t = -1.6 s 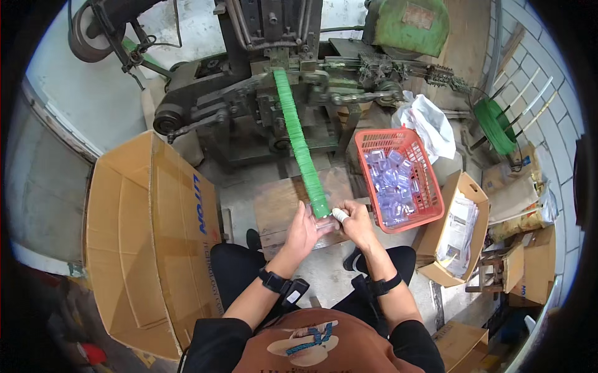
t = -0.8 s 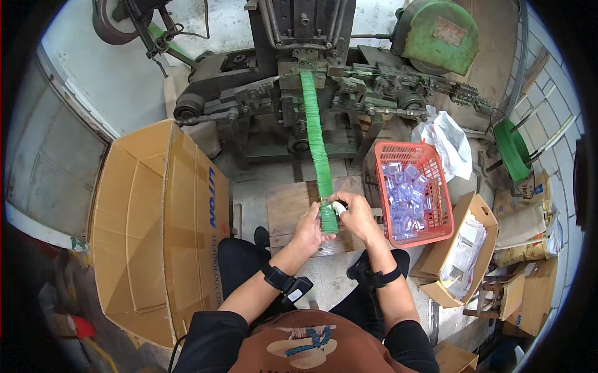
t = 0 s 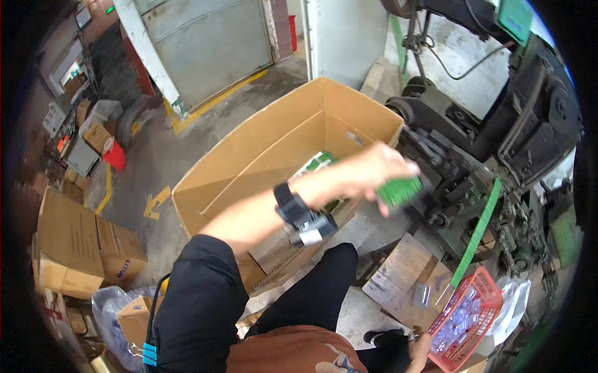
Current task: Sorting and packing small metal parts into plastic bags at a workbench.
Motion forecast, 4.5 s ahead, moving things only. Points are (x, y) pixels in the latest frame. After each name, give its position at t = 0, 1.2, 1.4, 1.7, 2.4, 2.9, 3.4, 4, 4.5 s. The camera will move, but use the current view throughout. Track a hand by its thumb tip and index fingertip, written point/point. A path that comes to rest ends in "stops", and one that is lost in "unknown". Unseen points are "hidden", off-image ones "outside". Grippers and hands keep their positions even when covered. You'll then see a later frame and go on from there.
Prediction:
left hand: (417, 168)/(407, 185) (288, 205)/(285, 201) (299, 210)/(296, 207) (298, 208)/(295, 206) (291, 174)/(289, 177) (360, 148)/(346, 155) (381, 330)/(379, 321) (385, 338)/(393, 334) (381, 331)/(387, 327)
right hand: (412, 335)/(416, 328) (369, 350)/(373, 345) (360, 362)/(363, 358) (351, 367)/(354, 363) (353, 366)/(356, 363) (382, 360)/(385, 358) (424, 330)/(403, 325) (406, 325)/(387, 323) (398, 323)/(382, 323)

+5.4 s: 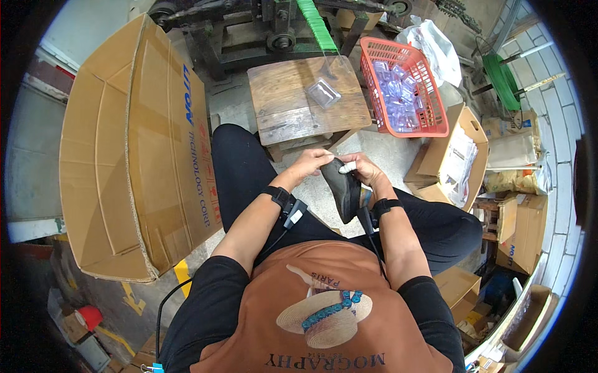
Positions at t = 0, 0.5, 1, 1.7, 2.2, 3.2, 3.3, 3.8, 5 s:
left hand: (331, 154)/(333, 158) (323, 179)/(319, 170) (305, 187)/(302, 187) (330, 202)/(330, 203) (291, 183)/(294, 186) (320, 172)/(326, 157) (319, 172)/(326, 158) (309, 170)/(312, 162) (201, 117)/(208, 113)
right hand: (340, 170)/(331, 163) (355, 188)/(351, 179) (331, 187)/(327, 187) (332, 171)/(318, 169) (330, 169)/(314, 170) (335, 156)/(324, 165) (335, 157)/(324, 165) (325, 156)/(319, 165) (349, 98)/(355, 93)

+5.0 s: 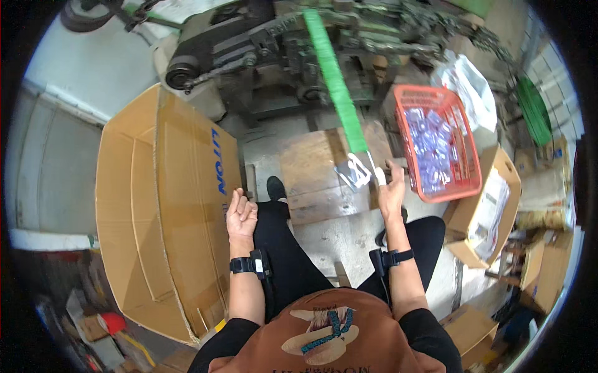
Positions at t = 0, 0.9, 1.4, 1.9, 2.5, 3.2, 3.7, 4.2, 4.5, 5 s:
clear plastic box of green clips: hidden hidden (355, 170) (357, 164) (325, 131) (269, 234) (296, 210) (371, 179) (378, 160) (380, 161)
left hand: (233, 193)/(240, 189) (317, 183)/(327, 183) (347, 172)/(353, 167) (333, 165)/(350, 168) (303, 163)/(305, 153) (302, 174)/(307, 169) (304, 172)/(323, 177) (344, 156)/(366, 161) (337, 150)/(359, 154) (337, 150)/(358, 153)
right hand: (381, 172)/(387, 164) (361, 169)/(360, 165) (358, 187)/(363, 186) (384, 163)/(377, 152) (329, 192)/(326, 174) (317, 193)/(310, 194) (338, 203)/(311, 190) (376, 147)/(361, 131) (381, 148)/(365, 130) (365, 158)/(357, 151)

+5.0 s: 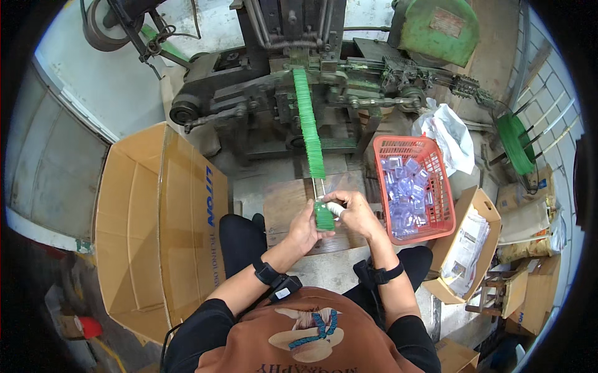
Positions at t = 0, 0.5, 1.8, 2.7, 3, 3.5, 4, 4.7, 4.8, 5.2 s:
clear plastic box of green clips: (324, 216) (317, 250) (155, 256) (155, 251) stops
clear plastic box of green clips: hidden hidden hidden hidden hidden (387, 176) (328, 177) (328, 227) (328, 221) (331, 213)
left hand: (310, 198)/(329, 202) (328, 227)/(333, 241) (179, 262)/(179, 257) (186, 257)/(188, 258) (188, 274)/(183, 273) (108, 186)/(114, 182) (290, 136)/(325, 142) (311, 205)/(333, 213) (309, 201)/(332, 207) (309, 196)/(333, 200)
right hand: (332, 207)/(326, 201) (368, 206)/(367, 196) (356, 203)/(358, 203) (358, 208)/(358, 205) (347, 211)/(343, 205) (385, 168)/(387, 172) (340, 188)/(340, 188) (340, 173)/(326, 159) (343, 186)/(331, 177) (338, 170)/(325, 154)

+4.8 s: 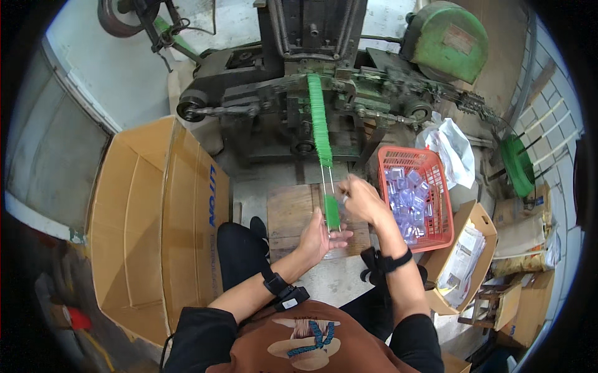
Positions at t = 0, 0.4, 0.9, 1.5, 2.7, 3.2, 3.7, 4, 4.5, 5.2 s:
clear plastic box of green clips: (334, 228) (337, 220) (334, 220) (339, 246) (131, 191) (216, 275) (229, 272) stops
clear plastic box of green clips: (332, 214) (332, 214) (332, 214) (332, 214) hidden hidden hidden (376, 156) (286, 177) (335, 223)
left hand: (315, 207)/(338, 214) (316, 202)/(339, 208) (320, 198)/(338, 207) (336, 222)/(347, 232) (136, 175)/(140, 182) (215, 267)/(214, 269) (207, 253)/(209, 258) (141, 161)/(152, 169) (270, 163)/(297, 168) (319, 202)/(341, 209)
right hand: (351, 194)/(339, 184) (346, 177)/(335, 161) (343, 208)/(335, 201) (355, 235)/(350, 220) (350, 213)/(353, 199) (360, 211)/(364, 207) (361, 210)/(362, 204) (387, 167)/(388, 173) (335, 156)/(331, 144) (345, 194)/(340, 188)

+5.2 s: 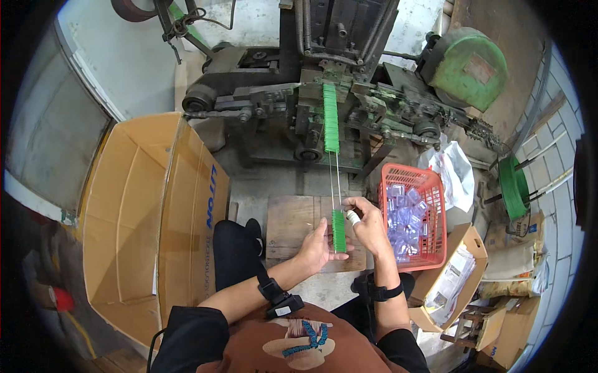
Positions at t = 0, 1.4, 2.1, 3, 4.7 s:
clear plastic box of green clips: (337, 241) (158, 180) (207, 269) hidden hidden
empty clear plastic box: hidden hidden hidden (408, 247) (338, 232)
left hand: (323, 218)/(343, 226) (147, 169)/(156, 178) (199, 263)/(199, 265) (105, 224)/(107, 226) (245, 257)/(250, 256)
right hand: (350, 214)/(346, 207) (378, 271)/(376, 263) (369, 267)/(363, 264) (398, 250)/(398, 249) (345, 234)/(357, 225)

